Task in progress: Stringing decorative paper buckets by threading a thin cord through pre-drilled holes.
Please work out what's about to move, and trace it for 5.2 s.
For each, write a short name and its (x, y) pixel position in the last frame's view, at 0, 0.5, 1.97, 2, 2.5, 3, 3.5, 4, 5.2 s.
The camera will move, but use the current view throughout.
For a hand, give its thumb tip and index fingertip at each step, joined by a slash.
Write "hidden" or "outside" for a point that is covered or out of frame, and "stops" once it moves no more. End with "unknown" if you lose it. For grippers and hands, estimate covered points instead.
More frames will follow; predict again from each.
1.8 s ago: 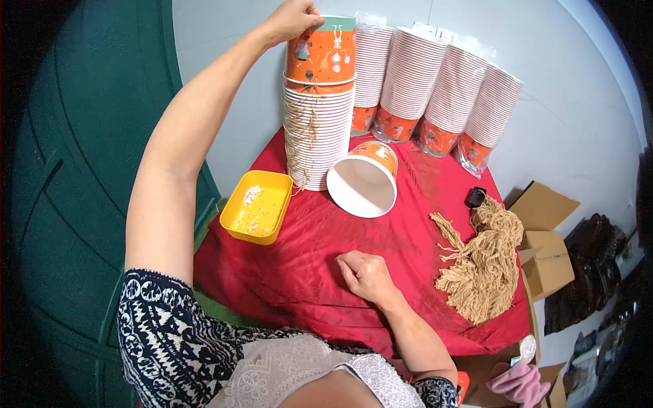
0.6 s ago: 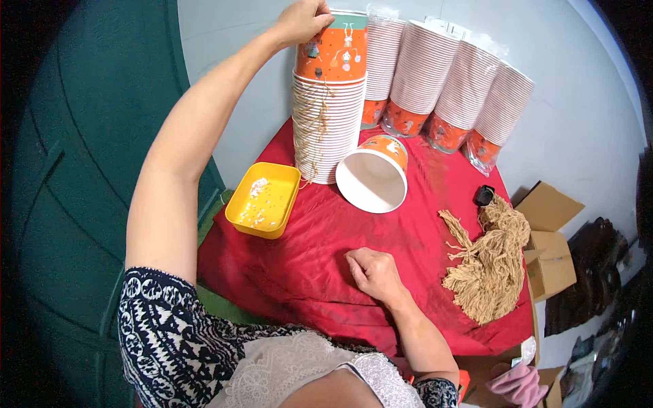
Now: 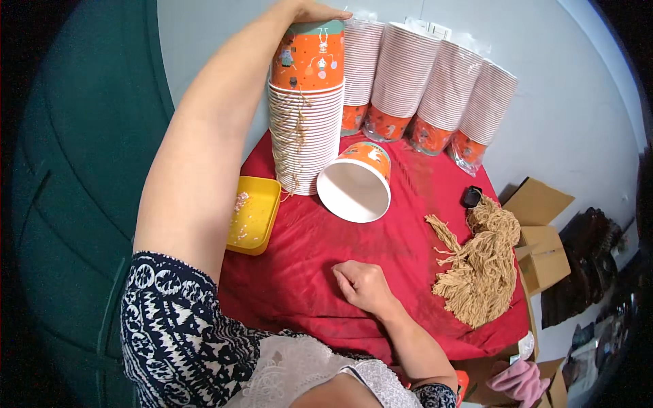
orange paper bucket with cord handle: (308, 59) (313, 62) (301, 82) stops
orange paper bucket with skeleton print: (355, 185) (355, 185) (351, 181) (350, 182) (367, 190) (374, 195) (381, 191) (380, 187) (393, 184)
orange paper bucket with skeleton print: hidden hidden hidden hidden hidden (381, 157) (381, 157) (348, 160) (342, 171)
left hand: (345, 22)/(336, 23) (355, 25)/(346, 24) (318, 186)/(312, 189) (318, 187)/(312, 189) (330, 197)/(325, 195) (337, 201)/(332, 196) (334, 192)/(345, 188) (334, 193)/(337, 170) (332, 196)/(332, 181)
right hand: (338, 275)/(337, 271) (337, 277)/(337, 273) (363, 242)/(363, 242) (366, 241)/(366, 240) (398, 204)/(405, 202) (405, 210)/(410, 204) (416, 209)/(417, 194) (407, 207)/(398, 203) (409, 205)/(401, 206)

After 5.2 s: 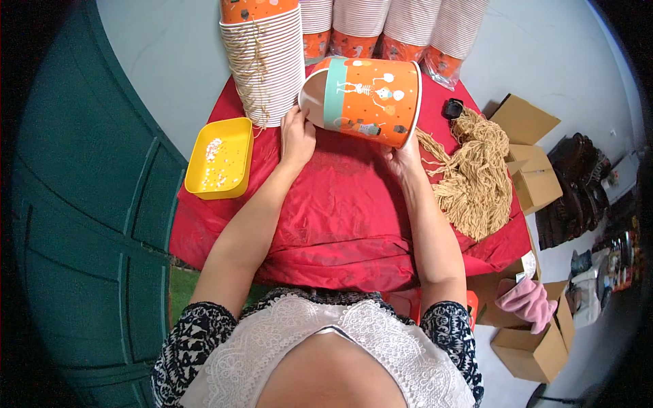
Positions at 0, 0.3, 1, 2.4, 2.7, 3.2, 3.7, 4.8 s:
orange paper bucket with skeleton print: (371, 100) (369, 99) (335, 177) (338, 177) (341, 177) stops
orange paper bucket with skeleton print: (315, 94) (337, 93) stops
left hand: (309, 123)/(307, 107) (307, 99)/(310, 100) (290, 175)/(283, 180) (331, 229)/(330, 222) (328, 229)/(325, 223) (325, 231)/(320, 226) (323, 232)/(320, 226) (320, 234)/(317, 226)
right hand: (392, 120)/(383, 121) (386, 125)/(380, 126) (394, 202)/(381, 201) (342, 233)/(347, 228) (336, 237)/(342, 233) unknown

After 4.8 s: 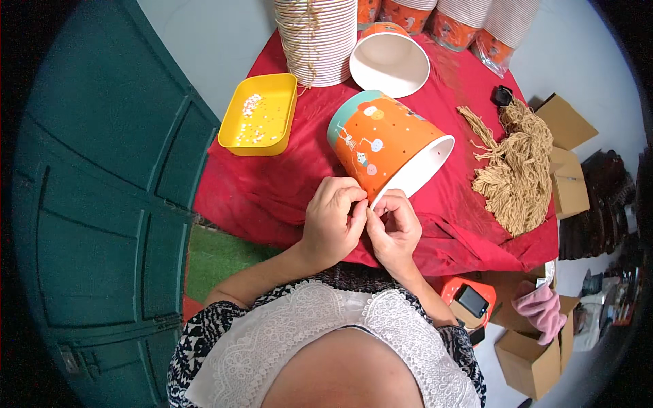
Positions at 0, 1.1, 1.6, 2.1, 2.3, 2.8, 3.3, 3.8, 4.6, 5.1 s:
orange paper bucket with skeleton print: (389, 147) (383, 149) (379, 131) (365, 130) (369, 128) stops
thin tan cord: hidden hidden hidden hidden hidden hidden hidden hidden (426, 191) (455, 200)
left hand: (362, 203)/(361, 194) (251, 99)/(247, 103) (295, 117)/(300, 77) (358, 175)/(362, 166) (369, 177)/(373, 163) (326, 168)/(326, 160) unknown
right hand: (367, 210)/(372, 206) (363, 209)/(370, 205) (399, 187)/(403, 176) (436, 167)/(438, 152) (475, 156)/(478, 151) (484, 146)/(481, 140) (482, 142)/(484, 142) (480, 145)/(482, 141) (437, 194)/(443, 196) (404, 221)/(409, 222)

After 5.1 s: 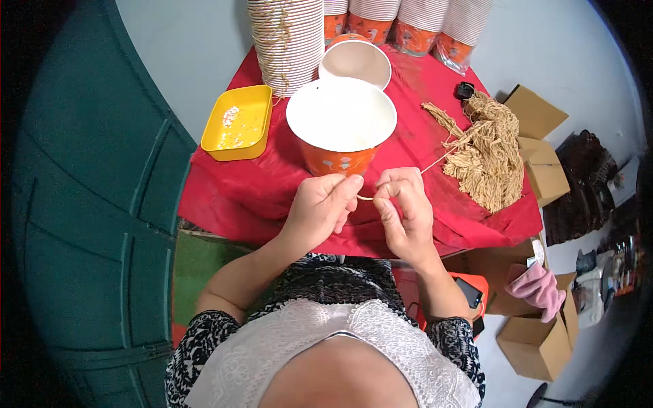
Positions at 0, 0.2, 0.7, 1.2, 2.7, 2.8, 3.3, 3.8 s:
thin tan cord: (422, 171) (413, 180) (411, 196) (423, 186) (423, 185) (423, 184) (420, 188) (419, 190)
left hand: (351, 179)/(349, 204) (348, 182)/(342, 205) (337, 201)/(336, 204) (322, 163)/(323, 163) (330, 125)/(329, 126) (330, 125)/(329, 126) (344, 129)/(360, 117) (360, 149)/(358, 153)
right hand: (377, 198)/(382, 198) (373, 200)/(377, 200) (353, 208)/(350, 215) (374, 184)/(378, 193) (371, 170)/(374, 176) (371, 170)/(373, 176) (369, 159)/(372, 164) (368, 155)/(372, 158)

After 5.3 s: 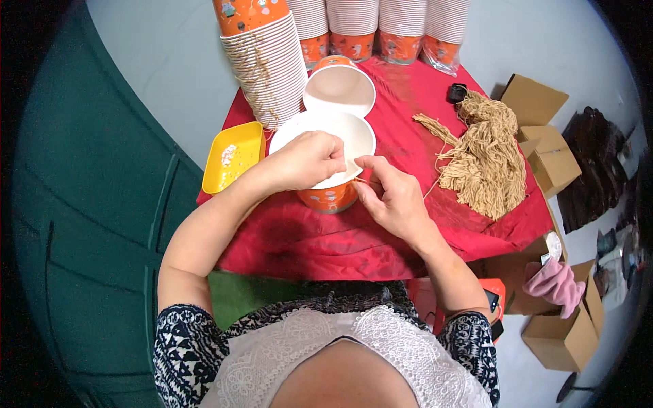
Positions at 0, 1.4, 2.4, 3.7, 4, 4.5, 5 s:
orange paper bucket with skeleton print: (325, 158) (333, 131) stops
thin tan cord: (425, 194) (434, 168) (367, 172) (371, 194) stops
left hand: (341, 168)/(334, 168) (354, 166)/(349, 168) (356, 164)/(356, 167) stops
right hand: (361, 183)/(364, 163) (370, 168)/(370, 166) (373, 171)/(376, 172) (372, 170)/(378, 172) (371, 167)/(367, 154) (366, 169)/(369, 168) (367, 178)/(382, 191)

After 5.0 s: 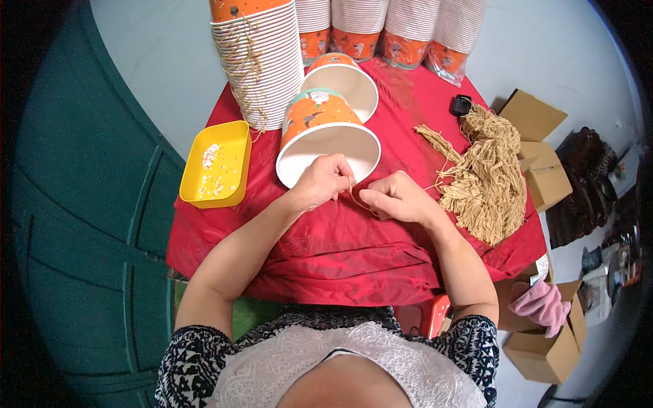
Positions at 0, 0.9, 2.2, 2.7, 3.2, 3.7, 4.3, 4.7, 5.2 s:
thin tan cord: (362, 206) (384, 222) (383, 222) (386, 223) (385, 222) (383, 221) (383, 219) (392, 209) (424, 195)
left hand: (350, 180)/(349, 179) (349, 176)/(352, 172) (350, 176)/(345, 172) (344, 175)/(343, 171) (338, 170)/(333, 171) (352, 170)/(348, 177) (352, 184)/(353, 182) (350, 181)/(350, 180) (349, 176)/(346, 178)
right hand: (363, 194)/(377, 208) (363, 173)/(361, 170) (359, 178)/(357, 176) (363, 184)/(363, 182) (366, 193)/(363, 186) (367, 192)/(361, 185) (363, 188)/(362, 194) (384, 184)/(389, 189) (365, 180)/(367, 173)

